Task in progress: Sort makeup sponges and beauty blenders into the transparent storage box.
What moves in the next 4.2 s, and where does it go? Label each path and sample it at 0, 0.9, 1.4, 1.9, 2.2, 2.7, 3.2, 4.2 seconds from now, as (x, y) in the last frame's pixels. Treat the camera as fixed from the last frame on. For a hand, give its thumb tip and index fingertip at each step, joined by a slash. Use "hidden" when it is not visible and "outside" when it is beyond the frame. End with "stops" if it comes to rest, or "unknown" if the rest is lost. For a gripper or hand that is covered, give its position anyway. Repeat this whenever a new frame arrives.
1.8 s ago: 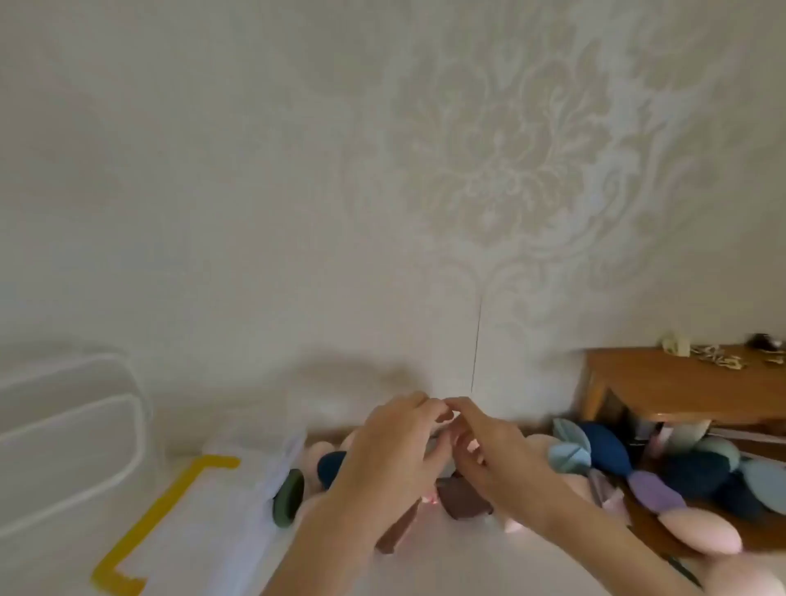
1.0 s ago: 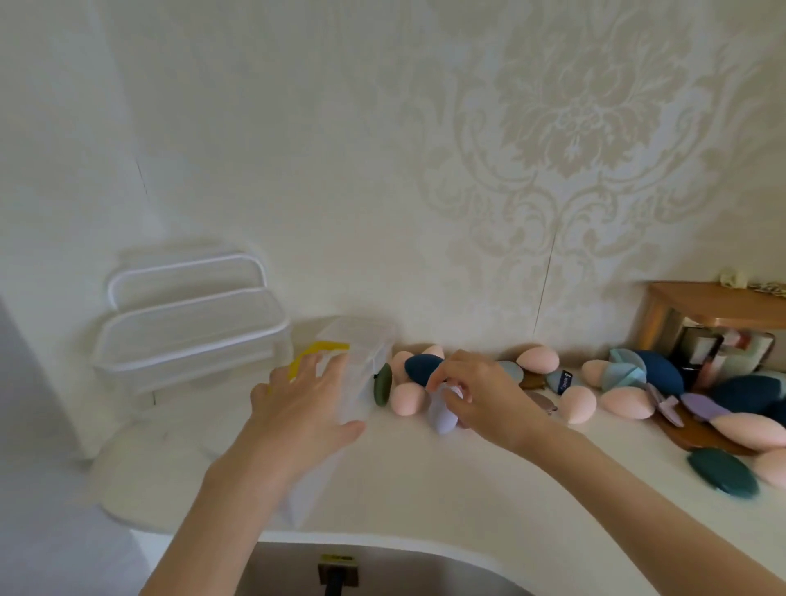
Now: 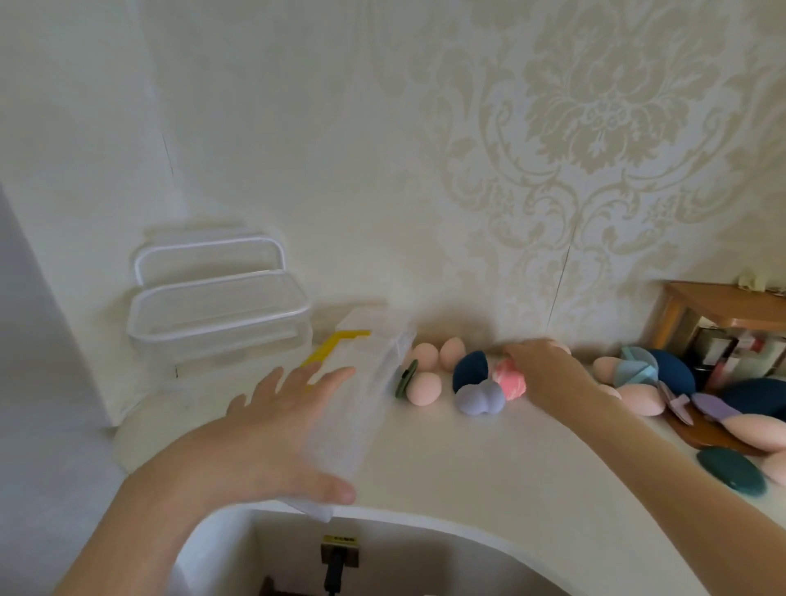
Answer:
clear compartment box with yellow handle: (344, 399) (382, 352) (587, 364) (713, 499) (685, 500) stops
dark olive green puff: (405, 380) (450, 333) (759, 237) (742, 366) (645, 399) (573, 457) (582, 462) (582, 462)
dusty pink flat puff: (521, 392) (521, 392) (521, 392) (521, 392) (521, 392) (521, 392) (532, 391) (600, 463)
navy teardrop sponge: (470, 371) (470, 371) (470, 371) (470, 371) (477, 373) (488, 375) (487, 372) (486, 367)
left hand: (365, 501)/(362, 361) (397, 394)/(383, 319) (589, 406)/(602, 298) (643, 468)/(658, 398) (574, 357)/(562, 351) (477, 367)/(487, 356) (522, 364)/(516, 365) (573, 433)/(557, 396)
right hand: (523, 376)/(506, 350) (459, 328)/(459, 319) (766, 211)/(771, 193) (729, 345)/(730, 326) (613, 367)/(631, 354) (569, 435)/(554, 416) (585, 391)/(565, 394) (574, 423)/(580, 419)

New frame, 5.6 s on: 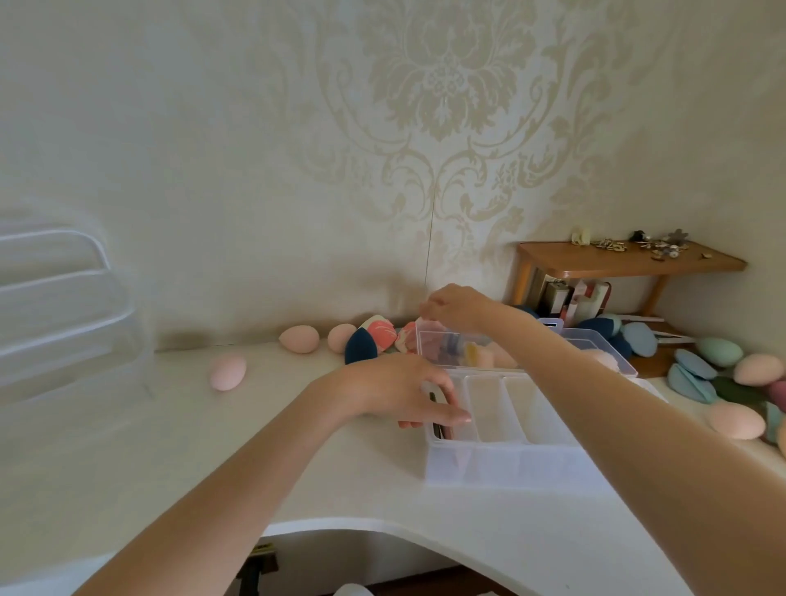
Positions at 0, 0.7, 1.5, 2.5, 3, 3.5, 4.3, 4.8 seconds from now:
dark olive green puff: (436, 429) (436, 429) (442, 434) (439, 420) (437, 417) (448, 422) (451, 432) (463, 432)
mauve flat puff: hidden (430, 318) (460, 419) (451, 417) (451, 417) (452, 416) (456, 419) (465, 424)
pink patterned puff: (410, 335) (410, 335) (410, 335) (439, 329) (463, 274) (490, 415) (486, 414) (479, 417)
left hand: (473, 413)/(461, 411) (463, 422)/(451, 425) (449, 401)/(443, 391) (444, 392)/(443, 400) (443, 382)/(444, 390) (461, 425)/(453, 403) (451, 389)/(462, 383) (462, 360)/(475, 365)
right hand: (425, 305)/(430, 319) (440, 294)/(455, 324) (449, 397)/(444, 392) (430, 299)/(436, 320) (468, 263)/(461, 275) (475, 425)/(468, 403) (474, 419)/(473, 399) (505, 356)/(495, 352)

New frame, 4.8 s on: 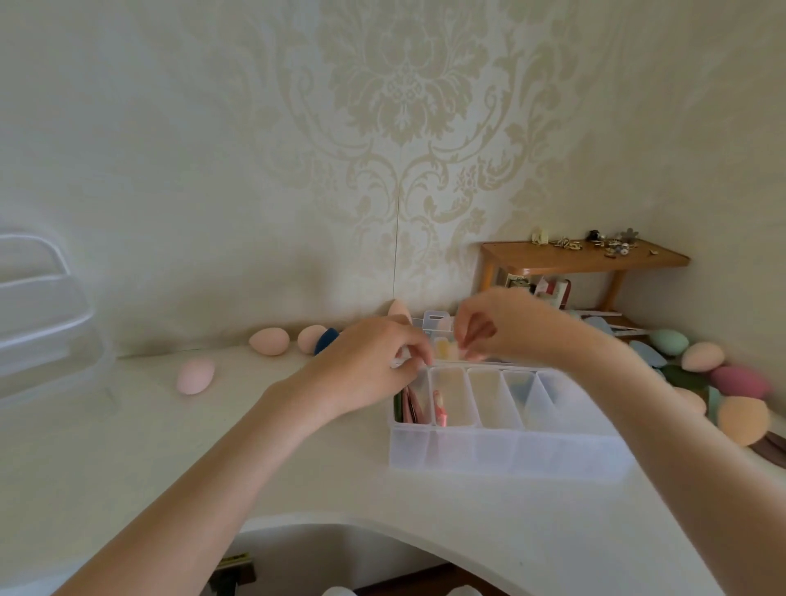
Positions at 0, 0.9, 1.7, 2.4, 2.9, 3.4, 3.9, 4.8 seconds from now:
pink patterned puff: (440, 409) (441, 414) (439, 407) (440, 414) (439, 418) (429, 428) (419, 439) (388, 439)
pale teal flat puff: hidden (467, 292) (448, 411) (459, 415) (449, 417) (439, 427) (429, 439) (400, 440)
pale teal flat puff: (470, 316) (470, 316) (470, 316) (468, 297) (464, 390) (464, 415) (415, 435) (415, 435)
left hand: (423, 354)/(436, 359) (449, 389)/(448, 402) (443, 389)/(447, 379) (447, 406)/(473, 399) (453, 397)/(461, 410) (457, 415)/(450, 392) (436, 423)/(434, 405) (423, 418)/(417, 404)
right hand: (464, 349)/(454, 346) (467, 264)/(467, 280) (437, 417)/(433, 401) (468, 278)/(472, 299) (445, 368)/(444, 372) (442, 408)/(442, 401) (449, 297)/(436, 308) (437, 381)/(435, 381)

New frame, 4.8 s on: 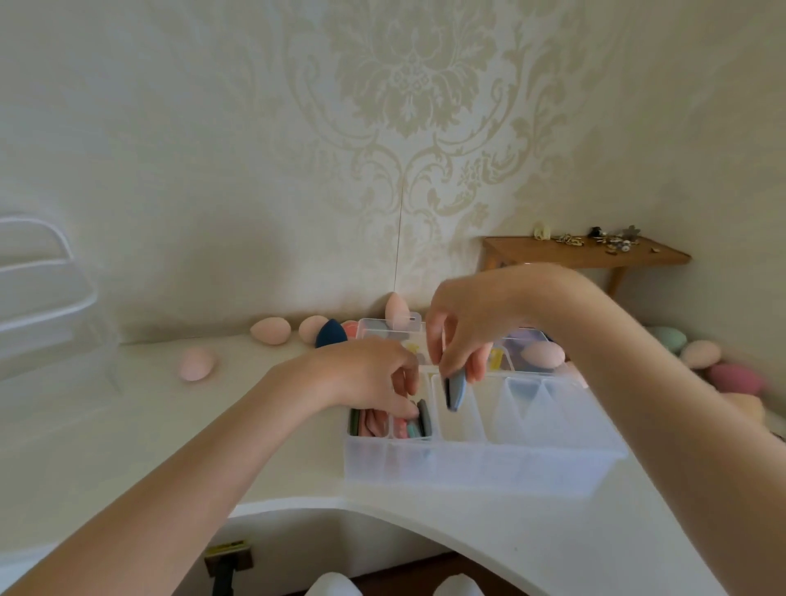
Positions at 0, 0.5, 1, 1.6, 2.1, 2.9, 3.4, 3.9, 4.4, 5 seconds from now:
blue puff with navy ribbon: (456, 387) (440, 421) (440, 421) (440, 421) (440, 421) (440, 421) (432, 429) (423, 414) stops
brown flat puff: hidden hidden hidden hidden hidden (442, 299) (453, 417) (441, 416) stops
mauve puff with teal ribbon: hidden hidden (408, 361) (408, 361) hidden hidden hidden hidden hidden (421, 292)
left hand: (423, 408)/(418, 394) (415, 378)/(425, 384) (365, 325)/(370, 328) (359, 330)/(370, 333) (385, 348)/(396, 351) (445, 384)/(456, 392) (429, 395)/(440, 412) (417, 362)/(430, 374) (395, 388)/(396, 383) (397, 354)/(397, 354)
right hand: (438, 371)/(436, 371) (447, 374)/(441, 372) (410, 324)/(404, 330) (427, 325)/(431, 321) (411, 329)/(421, 325) (445, 303)/(432, 298) (433, 406)/(433, 398) (425, 384)/(415, 367) (382, 315)/(401, 337) (422, 267)/(420, 285)

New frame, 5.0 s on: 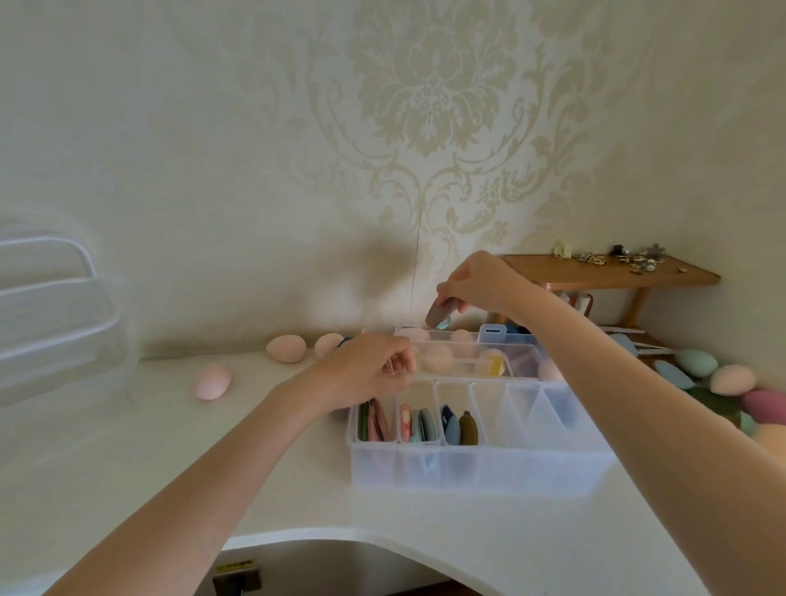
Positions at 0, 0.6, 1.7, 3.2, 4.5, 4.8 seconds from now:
blue puff with navy ribbon: (450, 425) (465, 436) (442, 433) (454, 430) stops
mauve puff with teal ribbon: (440, 312) (489, 389) (468, 426) (476, 435) stops
coral pink patterned puff: (370, 350) (370, 350) (370, 350) (373, 353) (499, 430) (493, 432)
left hand: (415, 377)/(415, 377) (460, 409)/(486, 410) (456, 391)/(466, 397) (340, 364)/(361, 356) (479, 415)/(502, 415) (468, 391)/(490, 391)
right hand: (441, 286)/(439, 305) (467, 376)/(468, 374) (456, 422)/(456, 419) (363, 356)/(360, 351) (490, 419)/(490, 422) (499, 393)/(475, 378)

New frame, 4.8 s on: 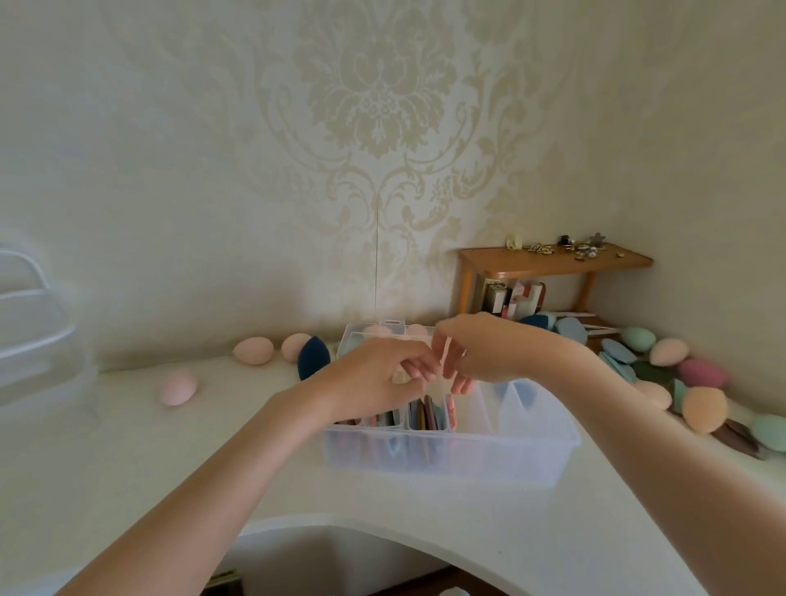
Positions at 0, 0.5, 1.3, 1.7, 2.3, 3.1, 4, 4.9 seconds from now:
clear compartment box with yellow handle: (451, 430) (451, 430) (451, 430) (443, 426) (408, 400) (420, 398) (418, 398) (392, 402)
coral pink patterned puff: (451, 413) (451, 413) (451, 413) hidden hidden (435, 386) (432, 385) hidden
grey-blue round puff: hidden (348, 347) (398, 299) (467, 403) (425, 387) hidden hidden hidden
dark teal puff: hidden hidden hidden hidden hidden (535, 404) (454, 358) (415, 390)
navy teardrop sponge: (313, 359) (309, 361) (344, 352) (366, 347) (366, 347) hidden hidden hidden
left hand: (425, 375)/(445, 374) (302, 344)/(327, 346) (359, 325)/(377, 330) (466, 441)/(462, 404) (447, 406)/(432, 367) (459, 416)/(450, 384) (456, 405)/(444, 352) (433, 419)/(422, 361)
right hand: (454, 375)/(432, 363) (324, 323)/(328, 334) (394, 289)/(394, 278) (455, 379)/(461, 380) (422, 352)/(431, 359) (514, 380)/(509, 370) (448, 343)/(444, 333) (502, 303)/(484, 304)

